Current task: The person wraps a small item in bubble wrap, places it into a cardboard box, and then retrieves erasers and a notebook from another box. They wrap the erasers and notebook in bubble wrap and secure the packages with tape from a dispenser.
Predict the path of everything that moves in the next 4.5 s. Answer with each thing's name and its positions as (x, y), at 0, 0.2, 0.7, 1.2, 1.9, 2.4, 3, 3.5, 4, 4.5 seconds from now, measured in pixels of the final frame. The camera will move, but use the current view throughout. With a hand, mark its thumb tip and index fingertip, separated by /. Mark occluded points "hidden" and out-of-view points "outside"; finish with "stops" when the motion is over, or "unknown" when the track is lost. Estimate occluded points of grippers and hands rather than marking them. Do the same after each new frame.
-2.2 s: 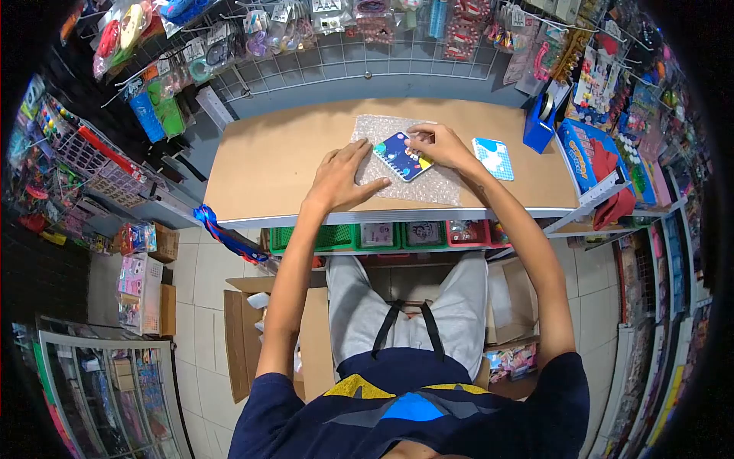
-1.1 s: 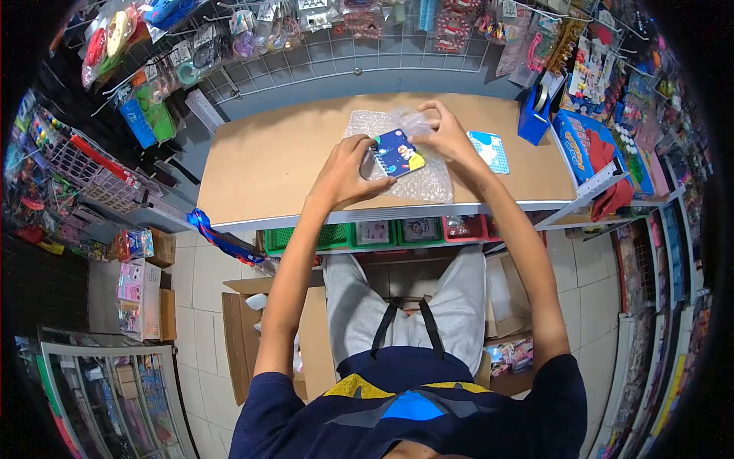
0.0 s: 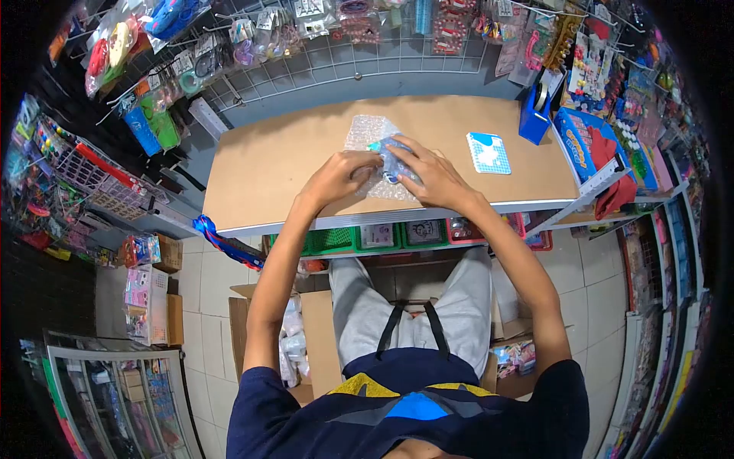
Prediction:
small dark blue spiral notebook: (393, 160) (392, 156) (387, 166) (393, 172) stops
clear bubble wrap sheet: (384, 157) (379, 159) (374, 179) (388, 171) (392, 174) (393, 177) (384, 166) stops
left hand: (371, 174)/(380, 159) (355, 191)/(359, 169) (343, 225)/(349, 211) (383, 155)/(383, 146) (383, 166)/(384, 145) (379, 219)/(397, 184) (398, 202)/(393, 174) (388, 187)/(385, 167) (386, 191)/(394, 168) (389, 184)/(391, 155)
right hand: (402, 176)/(392, 153) (399, 187)/(390, 163) (387, 222)/(390, 177) (390, 207)/(399, 188) (397, 165)/(408, 158) (434, 192)/(424, 171) (416, 175)/(413, 166) (400, 168)/(400, 166) (404, 163)/(408, 156) (416, 139)/(417, 136)

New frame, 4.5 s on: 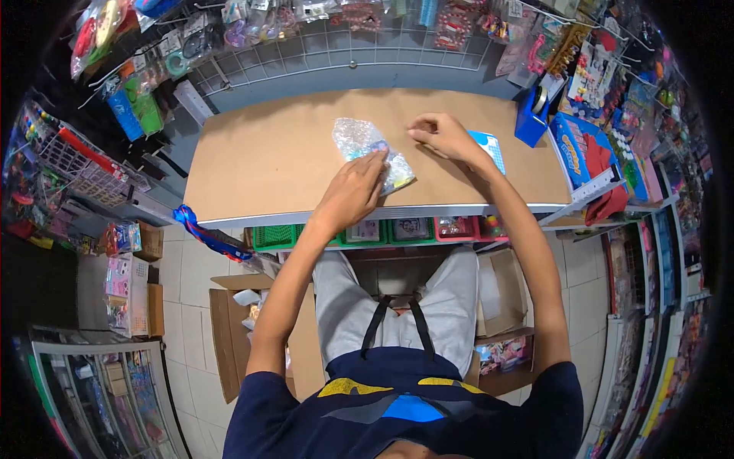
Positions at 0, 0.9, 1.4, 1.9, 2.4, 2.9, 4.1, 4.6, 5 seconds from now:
clear bubble wrap sheet: (375, 156) (380, 161) (386, 167) (388, 168) (387, 169) stops
left hand: (381, 179)/(385, 149) (383, 178)/(386, 154) (384, 182)/(379, 156) (381, 174)/(368, 144) (381, 180)/(381, 161) (380, 182)/(384, 166) (336, 154)/(346, 132) (348, 154)/(349, 146) (345, 165)/(348, 153)
right hand: (411, 133)/(411, 131) (383, 142)/(378, 136) (396, 152)/(390, 152) (402, 165)/(395, 151) (403, 168)/(401, 155) (403, 164)/(402, 146) (403, 167)/(399, 154) stops

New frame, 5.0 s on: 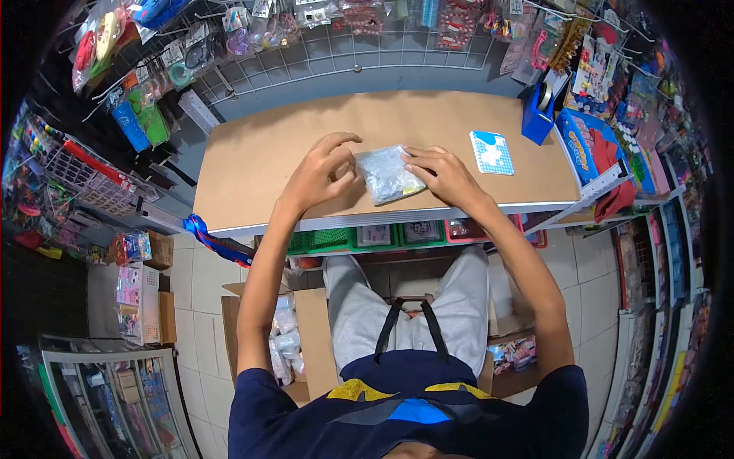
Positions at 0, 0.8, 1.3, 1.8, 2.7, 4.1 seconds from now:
left hand: (354, 171)/(356, 159) (389, 193)/(393, 179) (388, 194)/(388, 182) (388, 194)/(387, 183) (387, 193)/(388, 182) (383, 199)/(389, 187)
right hand: (413, 170)/(407, 159) (489, 123)/(487, 117) (545, 104)/(546, 117) (545, 116)/(545, 120) (541, 125)/(542, 125) (430, 156)/(424, 149)

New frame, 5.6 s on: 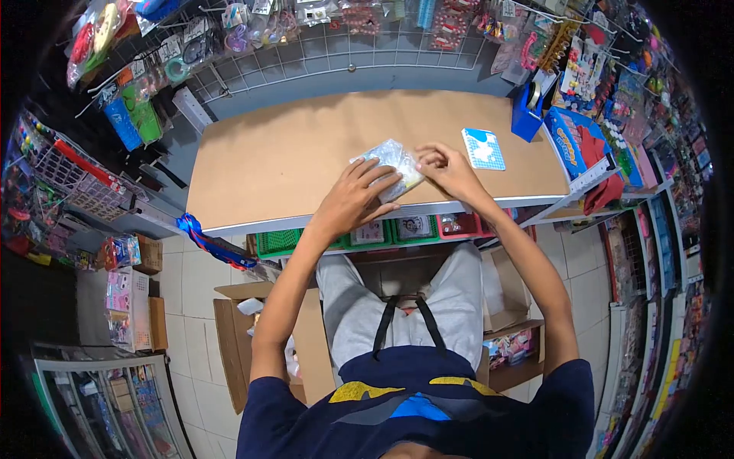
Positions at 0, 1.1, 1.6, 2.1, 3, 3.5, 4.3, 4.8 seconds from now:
left hand: (395, 207)/(398, 176) (396, 187)/(400, 157) (397, 187)/(398, 166) (397, 188)/(397, 166) (398, 187)/(401, 161) (398, 188)/(400, 162) (397, 188)/(391, 175) (402, 196)/(394, 172)
right hand: (415, 170)/(416, 158) (407, 162)/(410, 159) (512, 106)/(511, 107) (533, 106)/(534, 112) (530, 121)/(530, 122) (523, 138)/(521, 136) (400, 159)/(407, 146) (405, 168)/(422, 163)

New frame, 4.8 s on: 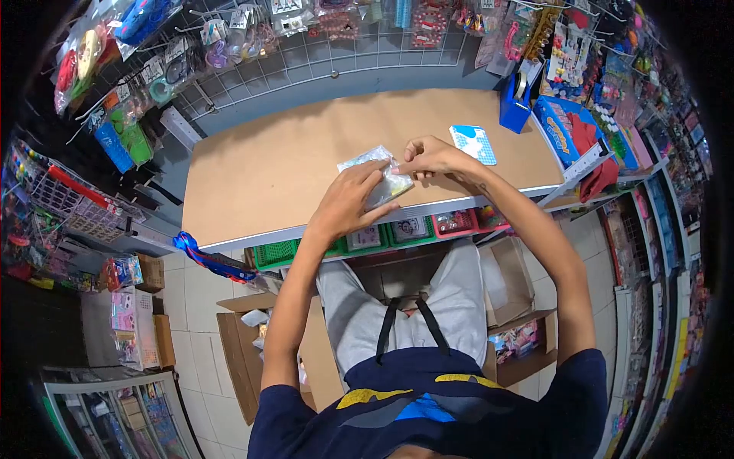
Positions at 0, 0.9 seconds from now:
small dark blue spiral notebook: (382, 177) (327, 302)
clear bubble wrap sheet: (382, 177) (327, 302)
left hand: (392, 200)/(383, 176) (302, 304)/(305, 290)
right hand: (393, 171)/(410, 165) (333, 289)/(328, 273)

